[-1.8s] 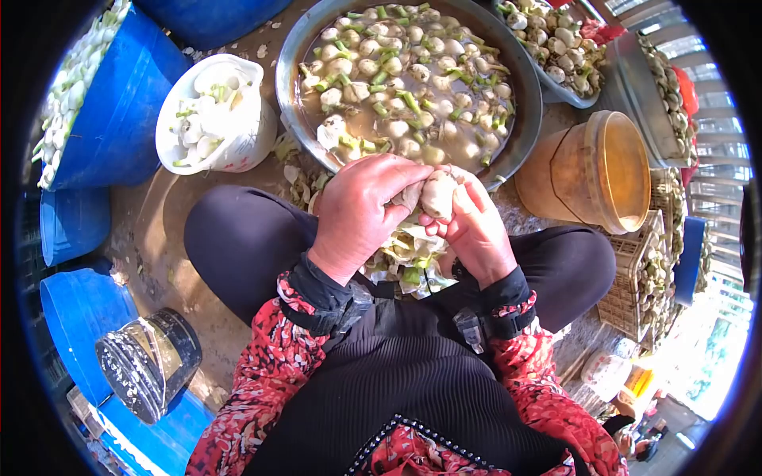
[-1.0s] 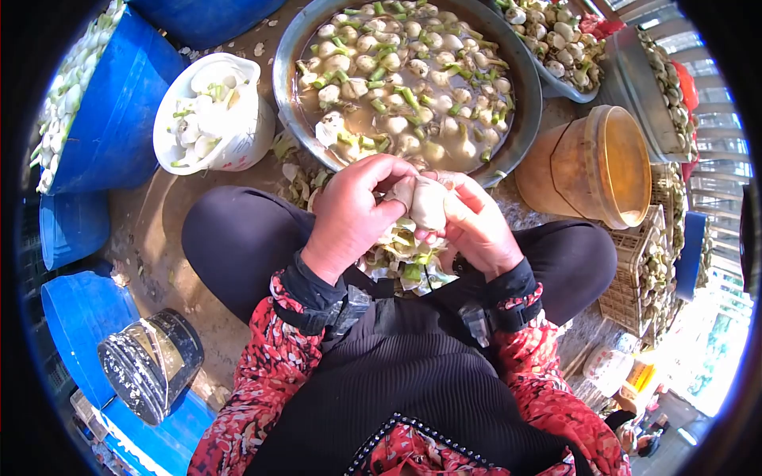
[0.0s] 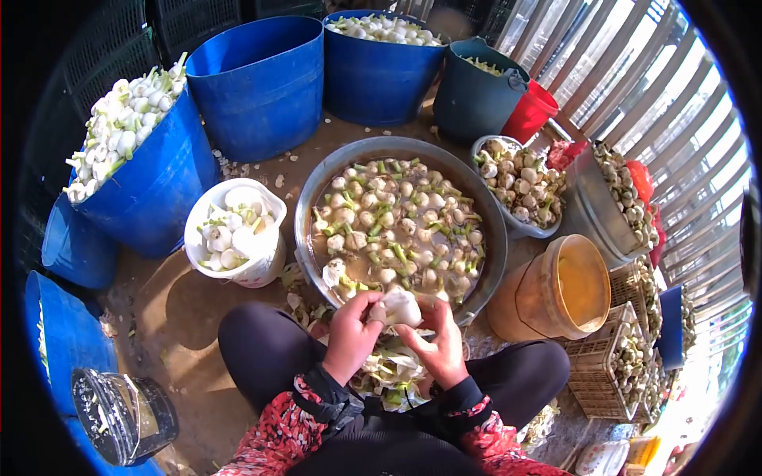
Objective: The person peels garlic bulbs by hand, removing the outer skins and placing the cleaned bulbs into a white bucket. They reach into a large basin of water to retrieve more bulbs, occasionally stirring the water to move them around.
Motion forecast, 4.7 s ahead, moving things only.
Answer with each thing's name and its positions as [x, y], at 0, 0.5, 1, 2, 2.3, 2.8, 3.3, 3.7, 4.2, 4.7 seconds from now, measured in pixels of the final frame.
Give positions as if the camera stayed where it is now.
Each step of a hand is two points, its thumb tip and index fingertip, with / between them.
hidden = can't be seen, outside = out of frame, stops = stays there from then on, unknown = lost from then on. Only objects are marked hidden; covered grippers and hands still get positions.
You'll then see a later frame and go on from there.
garlic bulb: [401, 308] [432, 307] [428, 294] [400, 298] [415, 290] [268, 201] hidden hidden hidden hidden
garlic bulb: hidden hidden hidden hidden hidden hidden hidden [384, 285] [402, 306] [396, 313]
left hand: [382, 310]/[383, 300] [343, 286]/[348, 276] [392, 337]/[393, 312] [383, 315]/[382, 302] [365, 300]/[362, 298] [378, 346]/[380, 341] [381, 341]/[379, 326] [382, 308]/[365, 281] [391, 312]/[387, 292] [379, 308]/[381, 301]
right hand: [402, 327]/[417, 308] [444, 305]/[430, 296] [428, 306]/[440, 287] [402, 302]/[415, 299] [422, 284]/[427, 289] [369, 233]/[370, 219] [382, 301]/[394, 286] [376, 298]/[389, 270] [391, 327]/[412, 289] [385, 328]/[409, 302]

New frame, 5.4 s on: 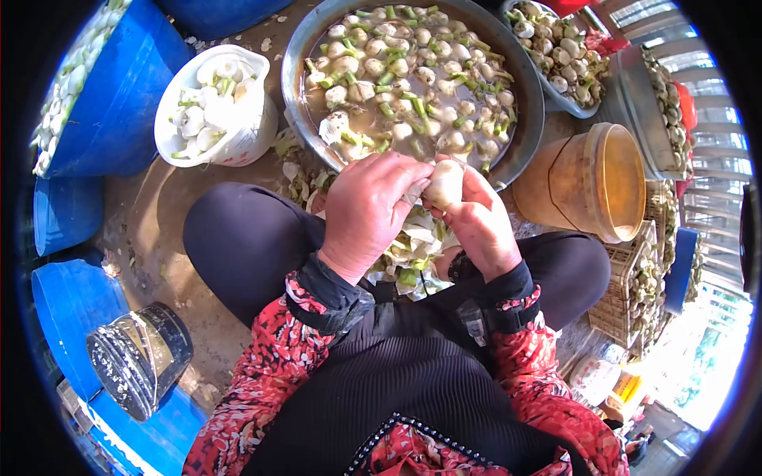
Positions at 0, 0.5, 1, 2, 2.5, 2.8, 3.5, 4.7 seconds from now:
garlic bulb: [444, 184] [436, 198] [440, 201] [433, 177] [421, 163] [456, 138] hidden hidden
left hand: [412, 189]/[425, 171] [410, 190]/[411, 182] [423, 191]/[423, 183] [407, 165]/[406, 161] [385, 150]/[390, 155] [359, 144]/[360, 141] [393, 209]/[391, 189] [389, 174]/[386, 167]
right hand: [461, 204]/[442, 159] [451, 223]/[431, 166] [435, 201]/[434, 171] [455, 179]/[448, 164] [459, 167]/[447, 139] [484, 134]/[469, 128] [399, 145]/[400, 111] [413, 176]/[426, 159]

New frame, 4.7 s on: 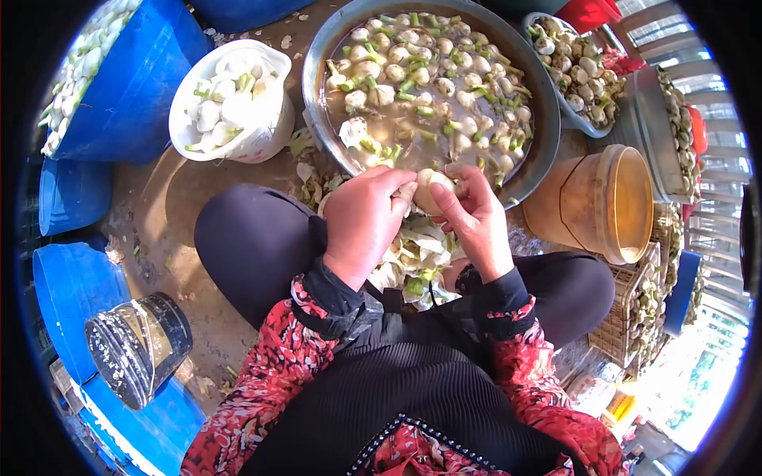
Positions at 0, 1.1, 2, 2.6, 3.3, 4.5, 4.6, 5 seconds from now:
garlic bulb: [432, 192] [473, 202] [450, 205] [447, 191] [465, 203] [466, 214] [466, 214] [526, 171]
left hand: [409, 187]/[407, 179] [407, 171]/[406, 147] [430, 201]/[434, 183] [404, 164]/[417, 160] [442, 212]/[440, 191] [438, 222]/[448, 209] [440, 226]/[448, 214] [437, 206]/[429, 197]
right hand: [434, 190]/[446, 173] [476, 219]/[474, 167] [448, 210]/[457, 184] [449, 227]/[441, 195] [482, 188]/[487, 178] [477, 188]/[483, 191] [479, 188]/[483, 189] [548, 185]/[536, 189]

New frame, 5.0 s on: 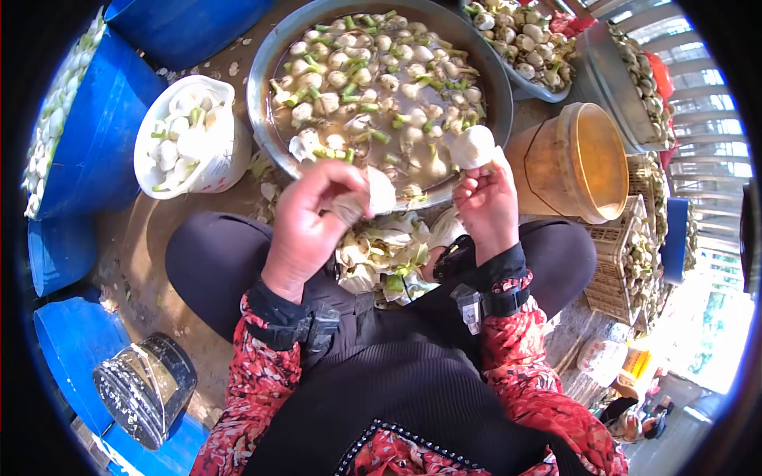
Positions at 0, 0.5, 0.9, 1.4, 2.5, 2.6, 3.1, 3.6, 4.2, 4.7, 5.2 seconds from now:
garlic bulb: hidden hidden hidden [395, 173] [395, 186] [392, 187] [391, 183] [405, 191] [399, 191] [383, 195] [372, 179]
left hand: [369, 198]/[360, 190] [369, 228]/[375, 209] [364, 201]/[362, 182] [372, 184]/[370, 165] [364, 193]/[370, 174] [363, 195]/[367, 178] [347, 179]/[339, 167] [357, 200]/[384, 172] [365, 196]/[375, 174] [360, 194]/[360, 176] [341, 170]/[342, 163]
right hand: [497, 155]/[485, 162] [397, 158]/[406, 140] [394, 149]/[398, 144] [407, 163]/[399, 147] [391, 200]/[406, 169] [385, 202]/[404, 172] [413, 175]/[383, 164] [430, 184]/[390, 164] [425, 181]/[385, 166] [403, 192]/[404, 176] [379, 212]/[385, 158]

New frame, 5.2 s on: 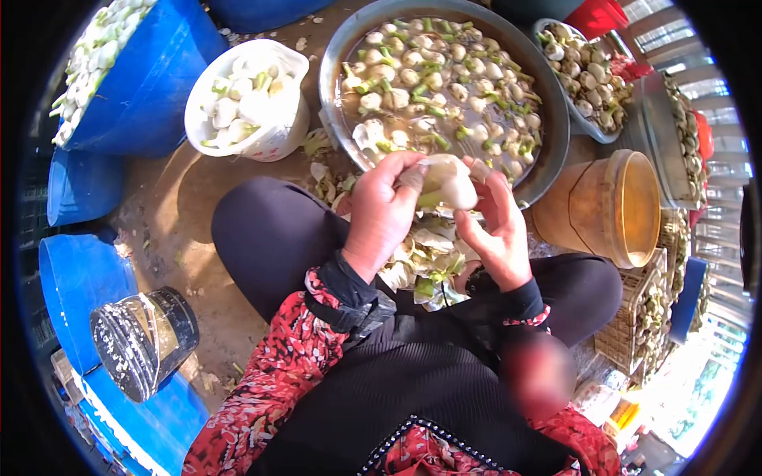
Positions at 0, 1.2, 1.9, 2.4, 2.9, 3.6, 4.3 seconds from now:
garlic bulb: [450, 183] [305, 50] hidden hidden hidden hidden hidden
garlic bulb: hidden hidden [376, 139] [452, 172] [452, 187] [450, 182] [473, 195]
left hand: [422, 168]/[423, 161] [416, 222]/[412, 208] [395, 149]/[351, 118] [439, 207]/[450, 137] [422, 182]/[425, 166] [416, 174]/[415, 159] [438, 196]/[456, 179]
right hand: [454, 216]/[467, 166] [411, 103]/[413, 97] [432, 154]/[425, 157] [458, 184]/[464, 156] [451, 204]/[472, 169] [457, 201]/[476, 159] [463, 212]/[473, 169]

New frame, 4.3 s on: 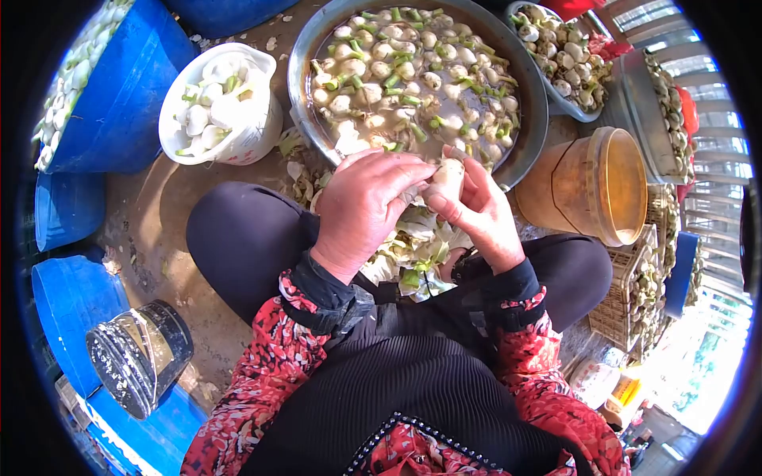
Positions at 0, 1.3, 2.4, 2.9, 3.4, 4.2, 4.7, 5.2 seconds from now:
garlic bulb: [445, 182] [425, 171] hidden hidden hidden hidden hidden hidden
garlic bulb: hidden hidden hidden [431, 160] [433, 191] [454, 199] [434, 202] [432, 174]
left hand: [409, 186]/[426, 167] [391, 158]/[394, 156] [402, 208]/[402, 194] [407, 165]/[408, 141] [408, 189]/[410, 175] [425, 201]/[438, 185] [403, 196]/[407, 175] [396, 169]/[399, 161]
right hand: [435, 200]/[446, 156] [441, 201]/[475, 139] [451, 155]/[442, 149] [444, 132]/[433, 143] [442, 190]/[446, 169] [484, 184]/[458, 176] [429, 232]/[441, 187] [450, 181]/[441, 159]

